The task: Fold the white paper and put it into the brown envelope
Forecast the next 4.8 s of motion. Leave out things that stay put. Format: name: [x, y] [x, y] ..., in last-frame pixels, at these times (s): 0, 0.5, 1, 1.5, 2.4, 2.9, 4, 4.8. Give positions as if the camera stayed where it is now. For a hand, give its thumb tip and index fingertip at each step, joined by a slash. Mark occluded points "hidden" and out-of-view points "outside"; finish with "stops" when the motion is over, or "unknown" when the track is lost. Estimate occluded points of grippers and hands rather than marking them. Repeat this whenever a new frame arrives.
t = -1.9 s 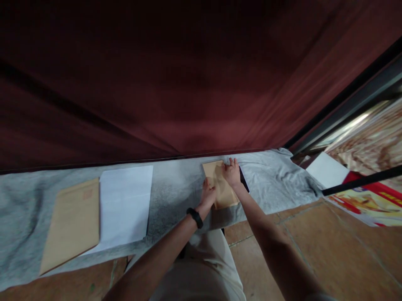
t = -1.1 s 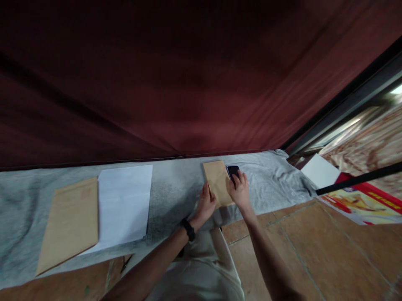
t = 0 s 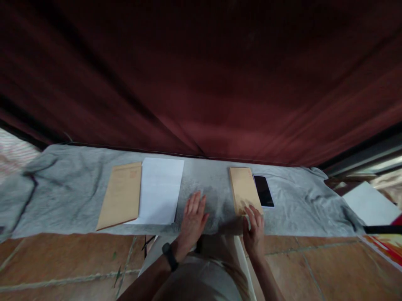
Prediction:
white paper sheet: [160, 189] [160, 189] [161, 189] [160, 189] [207, 208] [204, 204] [206, 197] [206, 191]
left hand: [204, 213]/[206, 197] [164, 223]/[166, 210] [165, 216]/[171, 206] [158, 212]/[163, 212] [177, 204]/[183, 197] [177, 206]/[179, 194] [183, 214]/[185, 201] [187, 213]/[190, 201]
right hand: [245, 220]/[245, 209] [197, 216]/[192, 207] [198, 206]/[196, 203] [188, 199]/[185, 200] [223, 216]/[224, 214] [219, 213]/[218, 211] [224, 207]/[223, 201] [223, 205]/[221, 195]

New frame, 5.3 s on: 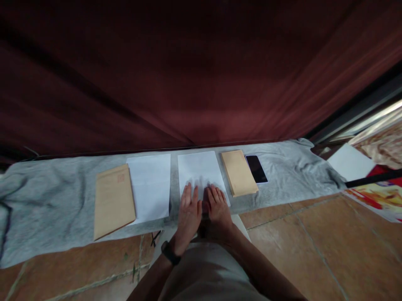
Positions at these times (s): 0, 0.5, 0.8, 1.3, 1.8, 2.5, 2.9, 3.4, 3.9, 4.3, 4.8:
white paper sheet: [202, 179] [202, 179] [202, 179] [202, 179] [202, 179] [202, 179] [202, 179] [202, 179] [202, 179] [201, 180] [198, 192]
left hand: [198, 202]/[198, 188] [202, 195]/[202, 182] [207, 212]/[207, 199] [201, 213]/[206, 201] [199, 187]/[196, 175] [199, 187]/[195, 176] [200, 187]/[195, 176] [205, 195]/[206, 183] [196, 215]/[200, 203] [196, 211]/[205, 201] [189, 232]/[196, 219]
right hand: [208, 203]/[206, 189] [207, 197]/[206, 185] [204, 185]/[204, 174] [205, 184]/[206, 174] [204, 189]/[205, 178] [217, 204]/[218, 191] [223, 215]/[223, 199] [223, 215]/[224, 200] [222, 213]/[223, 199] [211, 214]/[205, 200] [224, 214]/[216, 211]

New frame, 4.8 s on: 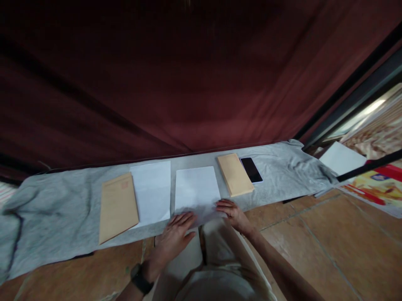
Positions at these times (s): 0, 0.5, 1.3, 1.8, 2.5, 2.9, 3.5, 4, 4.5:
white paper sheet: [197, 194] [199, 195] [199, 187] [198, 182] [199, 190] [199, 184] stops
left hand: [190, 232]/[196, 219] [178, 215]/[186, 203] [179, 198]/[176, 206] [179, 190]/[177, 197] [181, 205]/[184, 207] [180, 192]/[178, 198] [180, 190]/[179, 193] stops
right hand: [223, 213]/[215, 210] [220, 209]/[216, 205] [217, 195]/[217, 194] [216, 187]/[215, 184] [218, 200]/[215, 197] [218, 189]/[218, 188] [218, 186]/[216, 186] [217, 185]/[217, 186] [218, 184]/[218, 180]

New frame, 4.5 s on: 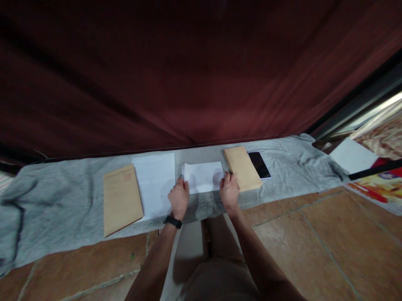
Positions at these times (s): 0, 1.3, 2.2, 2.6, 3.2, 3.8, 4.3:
left hand: [185, 183]/[183, 184] [196, 186]/[198, 178] [200, 193]/[198, 180] [202, 187]/[199, 175] [197, 176]/[190, 167] [191, 182]/[186, 173] [190, 181]/[187, 180]
right hand: [225, 179]/[225, 174] [206, 189]/[208, 177] [199, 180]/[200, 170] [209, 177]/[211, 168] unknown

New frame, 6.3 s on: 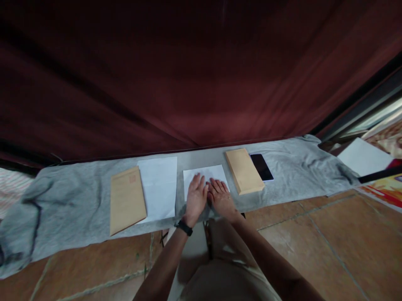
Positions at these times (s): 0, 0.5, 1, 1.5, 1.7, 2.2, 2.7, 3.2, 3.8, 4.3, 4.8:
left hand: [206, 187]/[205, 177] [209, 181]/[207, 171] [208, 197]/[208, 186] [208, 206]/[208, 196] [209, 207]/[209, 195] [209, 207]/[209, 195] [209, 207]/[209, 195] [207, 196]/[208, 187] [206, 182]/[206, 172] [201, 188]/[199, 177] [203, 186]/[204, 176]
right hand: [210, 195]/[207, 184] [210, 193]/[208, 183] [214, 192]/[211, 182] [207, 194]/[202, 187] [207, 185]/[203, 178] [211, 194]/[204, 187] [206, 179]/[202, 172] [215, 197]/[208, 189] [214, 197]/[209, 188] [214, 195]/[211, 186] [206, 184]/[206, 176]

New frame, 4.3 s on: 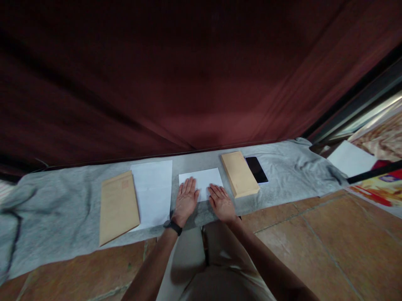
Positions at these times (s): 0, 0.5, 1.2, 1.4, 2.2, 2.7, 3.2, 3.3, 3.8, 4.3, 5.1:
left hand: [198, 192]/[195, 180] [200, 190]/[200, 179] [202, 189]/[198, 178] [199, 190]/[194, 180] [202, 195]/[200, 184] [204, 207]/[204, 196] [205, 206]/[204, 194] [203, 203]/[201, 191] [198, 187]/[194, 176] [192, 186]/[185, 176] [196, 188]/[192, 178]
right hand: [211, 199]/[207, 189] [203, 188]/[202, 179] [210, 192]/[214, 180] [210, 192]/[214, 180] [212, 193]/[216, 181] [200, 195]/[196, 187] [202, 187]/[200, 178] [203, 186]/[201, 177] [203, 186]/[201, 177] [210, 184]/[211, 174] [207, 185]/[207, 175]

